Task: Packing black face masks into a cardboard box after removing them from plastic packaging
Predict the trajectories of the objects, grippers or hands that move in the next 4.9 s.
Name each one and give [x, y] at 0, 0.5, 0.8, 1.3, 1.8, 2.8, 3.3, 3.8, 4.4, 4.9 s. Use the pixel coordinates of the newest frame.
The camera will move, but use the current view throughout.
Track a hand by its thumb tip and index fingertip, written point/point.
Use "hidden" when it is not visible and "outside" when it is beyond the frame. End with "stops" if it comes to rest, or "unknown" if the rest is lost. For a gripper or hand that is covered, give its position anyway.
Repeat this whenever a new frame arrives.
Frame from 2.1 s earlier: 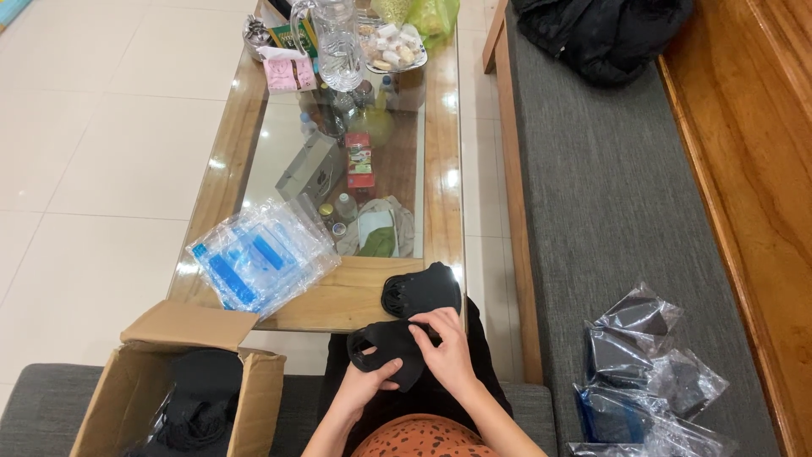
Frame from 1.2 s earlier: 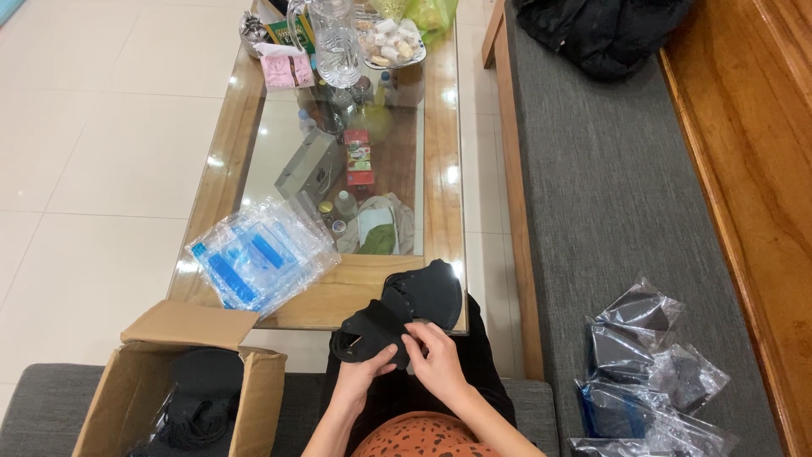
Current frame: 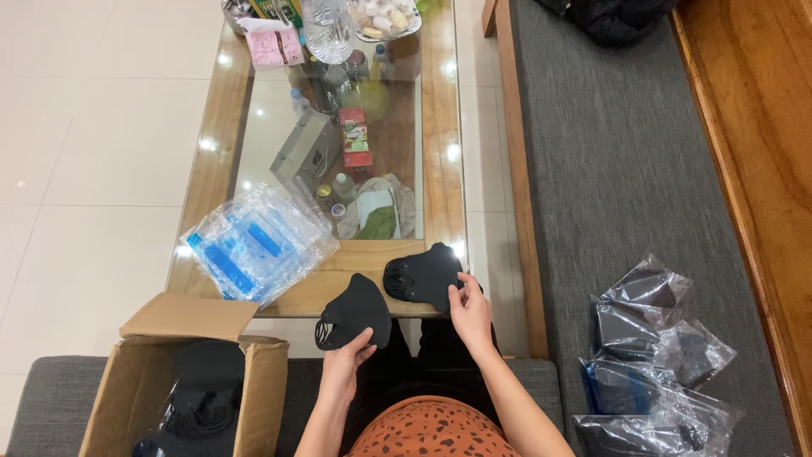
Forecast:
small bunch of black face masks: [354, 315] [358, 316] [372, 312] [416, 301] [427, 305] [388, 344] [372, 339] [368, 338] [386, 341] [384, 340]
left hand: [370, 331]/[361, 319] [375, 331]/[365, 321] [385, 327]/[367, 313] [429, 316]/[419, 304] [443, 322]/[440, 314] [405, 353]/[405, 346] [388, 354]/[377, 339] [382, 354]/[368, 340] [392, 354]/[373, 343] [396, 349]/[395, 341]
right hand: [452, 287]/[457, 277] [454, 290]/[460, 271] [454, 289]/[458, 270] [437, 293]/[441, 273] [450, 286]/[445, 266] [417, 356]/[417, 348] [433, 303]/[437, 294] [447, 288]/[453, 277] [435, 314]/[439, 300] [406, 345]/[413, 310]

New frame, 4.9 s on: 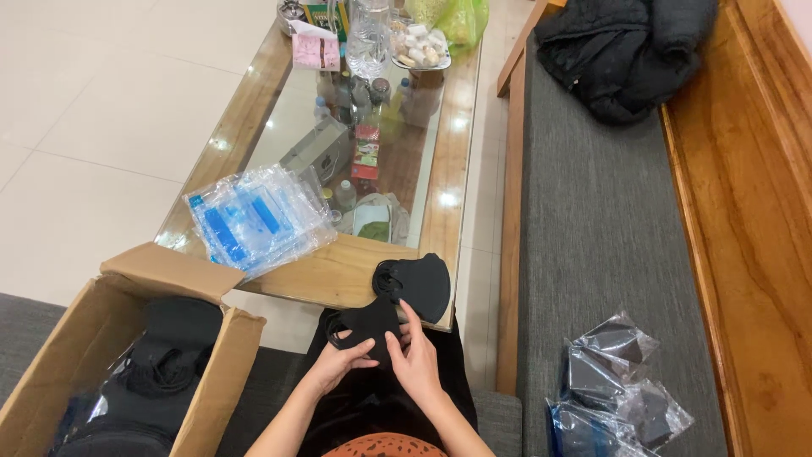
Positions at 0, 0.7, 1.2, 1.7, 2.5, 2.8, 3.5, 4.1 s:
small bunch of black face masks: [365, 329] [362, 333] [359, 322] [356, 317] stops
left hand: [374, 341]/[374, 335] [376, 343]/[374, 341] [372, 336]/[373, 329] [366, 334]/[361, 327] [362, 333]/[349, 311] [363, 335]/[351, 313] [367, 333]/[361, 317] [363, 331]/[360, 315]
right hand: [389, 334]/[400, 302] [383, 312]/[386, 314] [383, 336]/[385, 325] [420, 305]/[424, 304] [437, 298]/[444, 282] [437, 298]/[443, 283] [385, 327]/[384, 311] [375, 338]/[377, 326]

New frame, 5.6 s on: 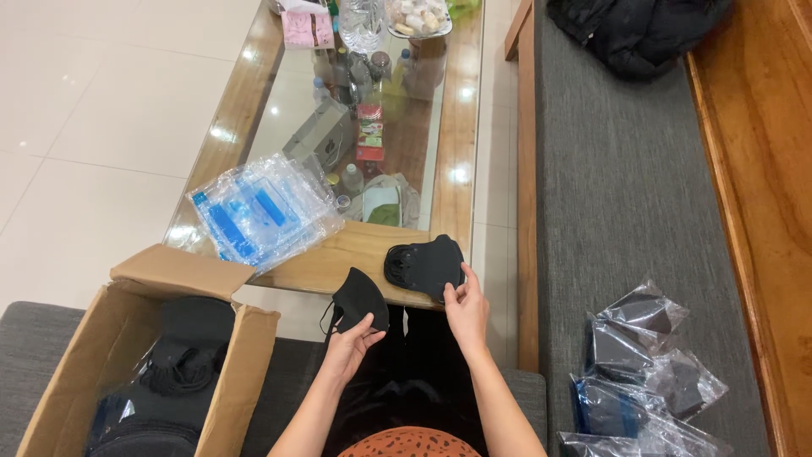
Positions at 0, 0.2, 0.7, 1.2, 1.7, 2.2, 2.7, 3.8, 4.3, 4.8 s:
stack of black face masks: [424, 267] [424, 267] [424, 267] [424, 267] [424, 267] [424, 267] [424, 267] [422, 272] [430, 269] [427, 283]
small bunch of black face masks: [359, 301] [359, 301] [362, 302] [363, 301] [366, 300] [361, 309] [418, 264] hidden hidden hidden
left hand: [372, 316]/[370, 320] [372, 317]/[370, 315] [375, 319]/[369, 321] [376, 318]/[372, 324] [377, 319]/[375, 320] [376, 319]/[375, 320] [372, 314]/[378, 305] [402, 295]/[402, 280] [421, 271]/[430, 236] [419, 294]/[427, 253]
right hand: [450, 286]/[462, 264] [449, 287]/[457, 265] [450, 287]/[457, 265] [449, 286]/[458, 264] [394, 319]/[394, 310] [390, 323]/[389, 318] [439, 288]/[442, 281] [432, 287]/[460, 270] [428, 289]/[445, 268] [435, 293]/[444, 276]

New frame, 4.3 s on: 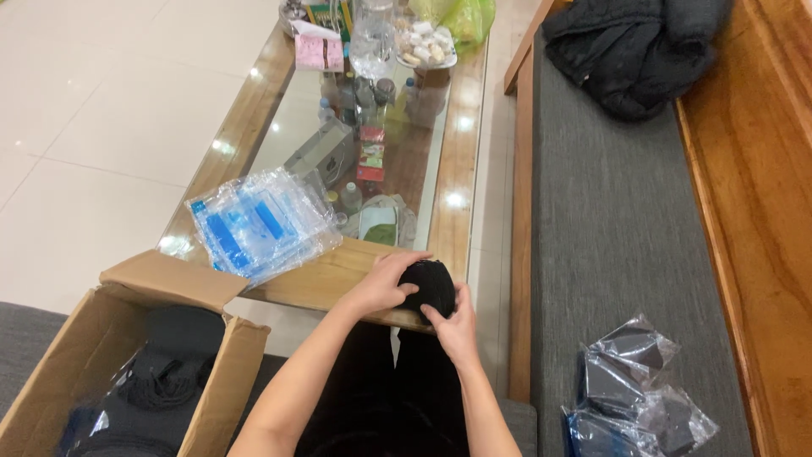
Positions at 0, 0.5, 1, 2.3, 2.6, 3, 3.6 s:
stack of black face masks: [428, 286] [425, 303] [419, 303] [419, 306] [422, 306] [423, 307] [400, 342]
left hand: [417, 288]/[428, 254] [414, 312]/[424, 270] [415, 309]/[424, 278] [413, 307]/[433, 277] [412, 308]/[433, 277] [408, 312]/[437, 281] [397, 311]/[380, 284]
right hand: [423, 308]/[441, 287] [430, 312]/[440, 295] [430, 310]/[437, 289] [428, 314]/[441, 279] [432, 311]/[437, 289] [436, 316]/[439, 299] [414, 333]/[417, 313]

